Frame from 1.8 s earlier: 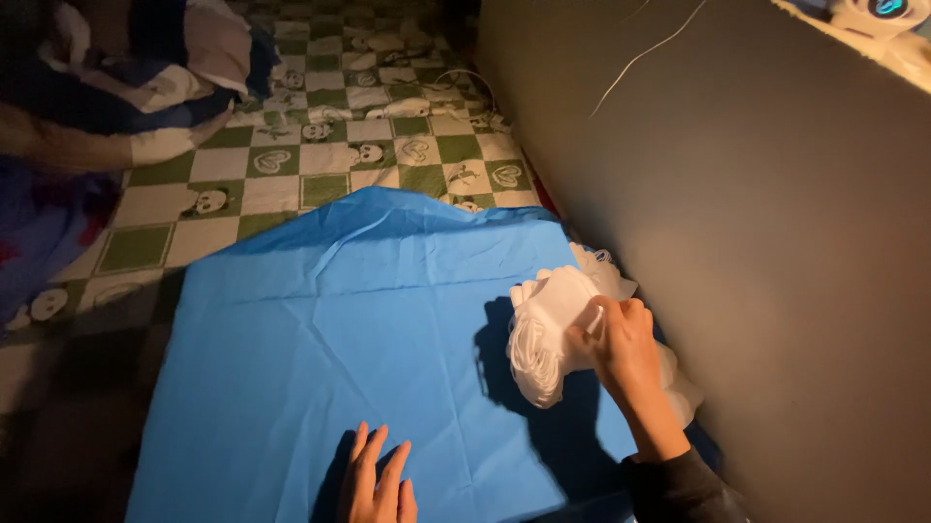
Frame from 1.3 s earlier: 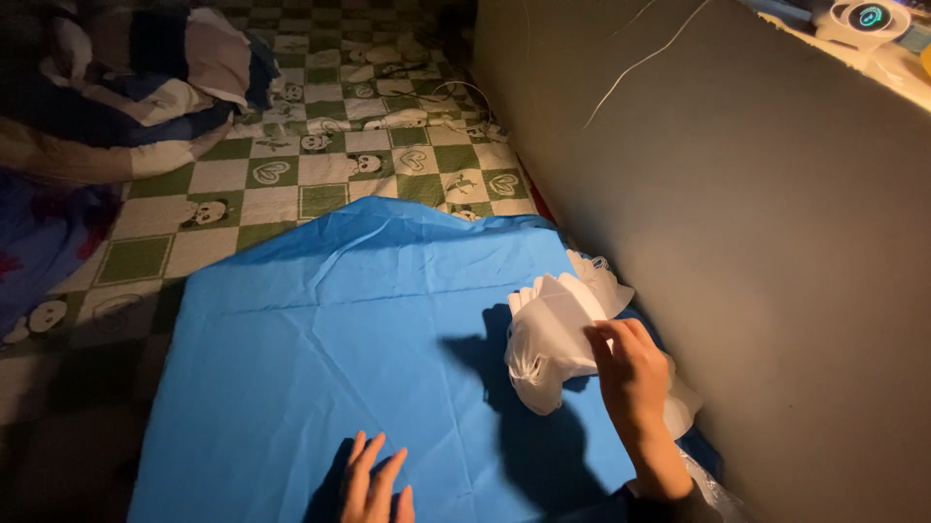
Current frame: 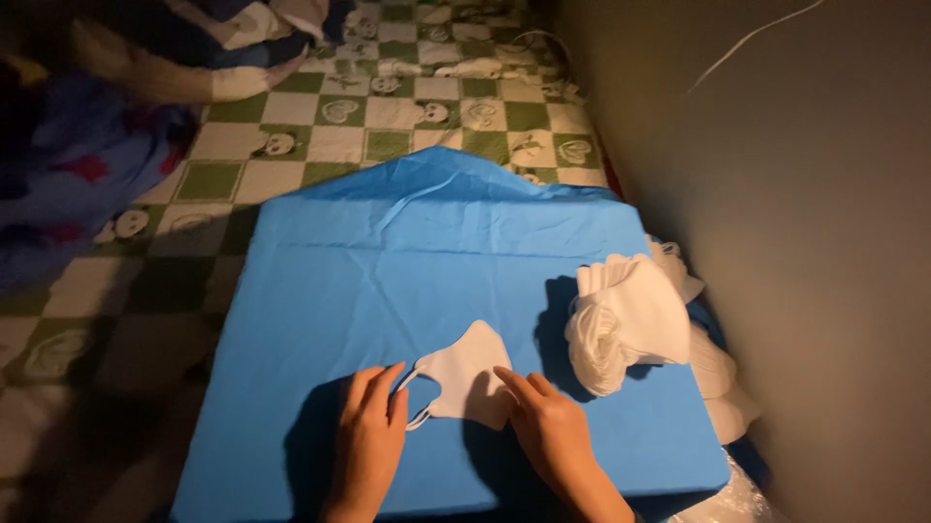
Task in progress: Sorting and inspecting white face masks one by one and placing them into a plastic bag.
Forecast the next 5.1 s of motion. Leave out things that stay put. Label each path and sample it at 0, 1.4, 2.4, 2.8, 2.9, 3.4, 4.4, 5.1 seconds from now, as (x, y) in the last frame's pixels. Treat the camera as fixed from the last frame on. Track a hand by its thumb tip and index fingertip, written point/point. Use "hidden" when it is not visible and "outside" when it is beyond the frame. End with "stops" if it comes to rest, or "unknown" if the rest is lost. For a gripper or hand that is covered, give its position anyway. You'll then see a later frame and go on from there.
white face mask: (640, 311) (655, 319) (482, 376) (472, 376) (470, 378) (471, 381) (506, 388) (506, 388)
left hand: (404, 399)/(400, 370) (395, 405)/(386, 378) (395, 395)/(398, 376) (401, 389)/(402, 367) (401, 391)/(402, 367) (399, 401)/(399, 375) (394, 403)/(391, 383) (392, 406)/(388, 385)
right hand: (513, 404)/(501, 371) (689, 336)/(690, 326) (513, 385)/(510, 344) (510, 381)/(505, 347) (512, 384)/(505, 348) (511, 388)/(499, 366) (637, 332)/(665, 312) (639, 336)/(666, 289)

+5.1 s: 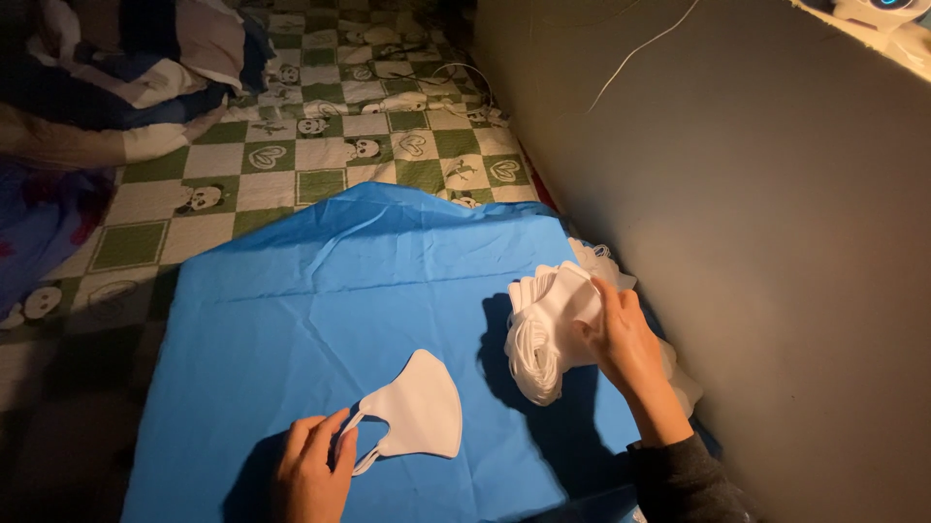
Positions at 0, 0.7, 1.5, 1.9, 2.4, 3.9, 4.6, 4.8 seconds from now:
white face mask: (567, 309) (563, 310) (452, 421) (429, 389) (417, 400) stops
left hand: (350, 442)/(344, 421) (350, 443)/(344, 421) (403, 437)/(399, 419) (362, 417)/(361, 392) (350, 431)/(348, 404) (357, 429)/(345, 413) (355, 431)/(340, 410) (356, 431)/(338, 408)
right hand: (578, 330)/(593, 282) (575, 324)/(580, 279) (493, 402)/(476, 386) (465, 380)/(457, 342) (450, 392)/(441, 370) (581, 327)/(601, 295) (592, 318)/(594, 287) (592, 319)/(594, 296)

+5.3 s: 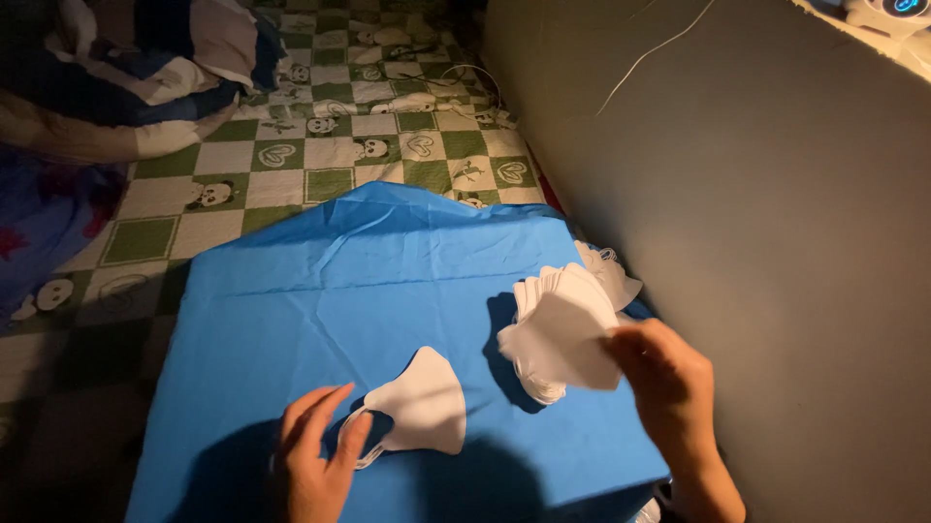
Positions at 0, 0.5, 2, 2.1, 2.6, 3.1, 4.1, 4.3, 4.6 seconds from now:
white face mask: (564, 341) (451, 385) (421, 403) (421, 403) (421, 403) (421, 403) hidden hidden hidden
white face mask: hidden (588, 312) (577, 312) (577, 313) (576, 314) (578, 322) (409, 398) (405, 397) (419, 388)
left hand: (369, 426)/(350, 395) (383, 407)/(382, 379) (360, 425)/(347, 408) (358, 425)/(346, 409) (358, 426)/(346, 408) (356, 425)/(343, 406) (364, 420)/(368, 389) (363, 423)/(367, 391) (370, 420)/(361, 391)
right hand: (606, 347)/(605, 338) (497, 389)/(494, 343) (595, 324)/(621, 304) (589, 325)/(617, 307) (591, 327)/(614, 302) (619, 331)/(617, 320) (472, 401)/(458, 368) (465, 400)/(452, 372) (483, 393)/(470, 357)

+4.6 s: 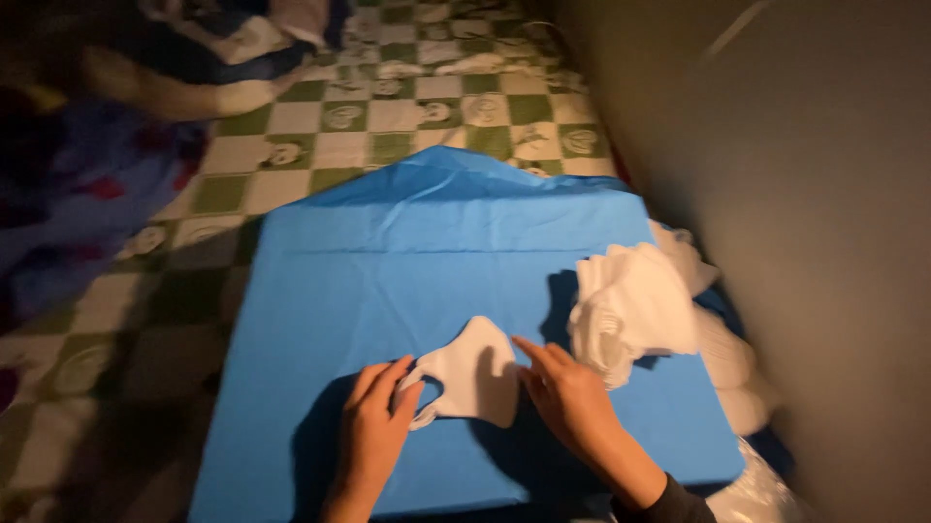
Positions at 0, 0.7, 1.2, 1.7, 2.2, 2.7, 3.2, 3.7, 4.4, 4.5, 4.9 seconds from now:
white face mask: (647, 299) (641, 298) (640, 303) (507, 380) (472, 369) stops
left hand: (417, 390)/(409, 361) (415, 393)/(399, 364) (418, 392)/(392, 354) (467, 412)/(429, 335) (411, 381)/(411, 355) (408, 393)/(409, 365) (410, 387)/(396, 361) stops
right hand: (530, 375)/(519, 337) (650, 321)/(680, 292) (667, 318)/(681, 306) (564, 394)/(553, 388) (515, 383)/(509, 340) (514, 384)/(501, 359) (646, 319)/(655, 295) (648, 316)/(678, 295) (656, 316)/(679, 287) (655, 314)/(678, 285) (673, 312)/(684, 302)

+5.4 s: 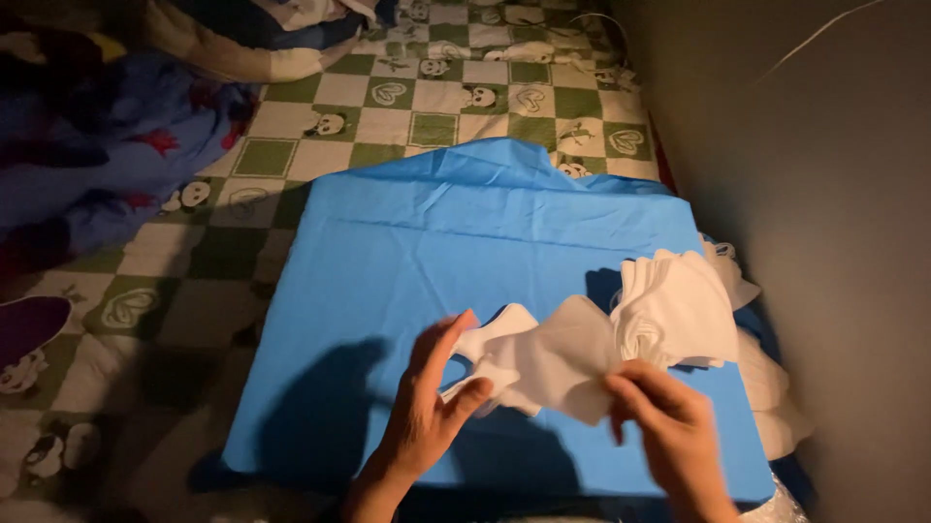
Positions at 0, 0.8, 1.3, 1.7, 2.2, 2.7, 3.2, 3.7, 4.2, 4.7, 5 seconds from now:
white face mask: (556, 360) (495, 364) (518, 357) (518, 357) (518, 357) (518, 357) hidden hidden hidden hidden hidden
white face mask: (689, 309) (689, 309) (689, 309) (684, 306) (685, 315) (579, 375) (503, 367) stops
left hand: (492, 387)/(470, 323) (442, 376)/(445, 344) (441, 374)/(431, 345) (440, 378)/(431, 352) (457, 382)/(439, 343) (507, 398)/(496, 335) (447, 368)/(450, 343) (446, 379)/(447, 344) (445, 370)/(431, 339) (437, 368)/(430, 342) (438, 372)/(431, 346)
right hand: (619, 385)/(608, 373) (543, 391)/(533, 361) (677, 349)/(686, 318) (694, 329)/(726, 315) (718, 332)/(727, 330) (647, 395)/(641, 366) (547, 392)/(546, 353) (542, 389)/(536, 361) (645, 361)/(653, 329) (688, 338)/(719, 319) (700, 339)/(723, 325)

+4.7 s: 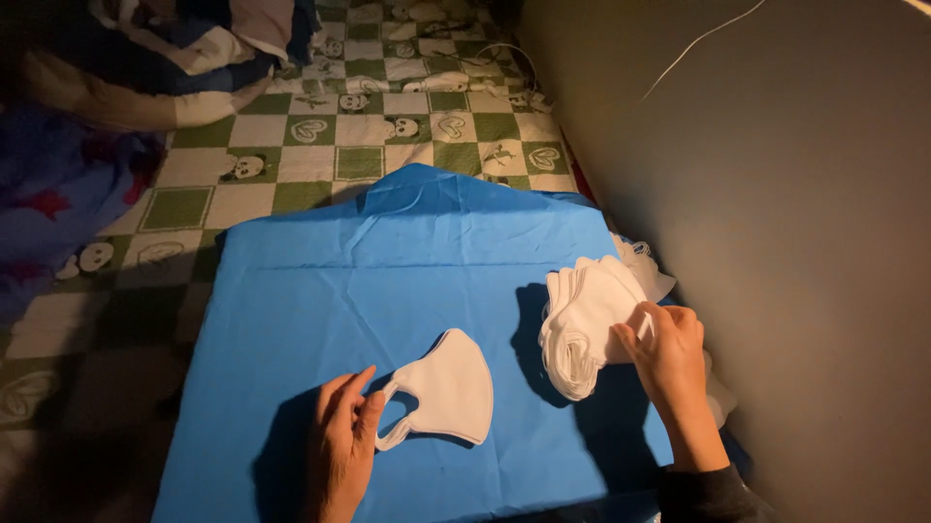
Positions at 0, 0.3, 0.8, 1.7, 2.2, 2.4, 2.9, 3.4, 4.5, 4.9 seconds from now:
white face mask: (605, 305) (608, 312) (575, 347) (436, 388) (436, 386) (446, 387) (446, 387) (446, 387) (446, 387) hidden
white face mask: hidden hidden (608, 305) (608, 305) (608, 305) (608, 305) (602, 307) (603, 311) (496, 410) (465, 379)
left hand: (380, 400)/(372, 375) (382, 404)/(374, 379) (402, 406)/(383, 368) (388, 405)/(387, 374) (382, 409)/(384, 378) (388, 410)/(370, 379) (368, 416)/(354, 388) (368, 416)/(352, 388) (462, 447)/(413, 355) (393, 401)/(393, 368)
right hand: (616, 332)/(640, 311) (626, 332)/(643, 316) (620, 381)/(621, 363) (488, 399)/(483, 360) (489, 400)/(478, 371) (522, 376)/(502, 350) (607, 326)/(641, 297) (609, 326)/(636, 302) (569, 410)/(559, 394) (519, 397)/(515, 345)

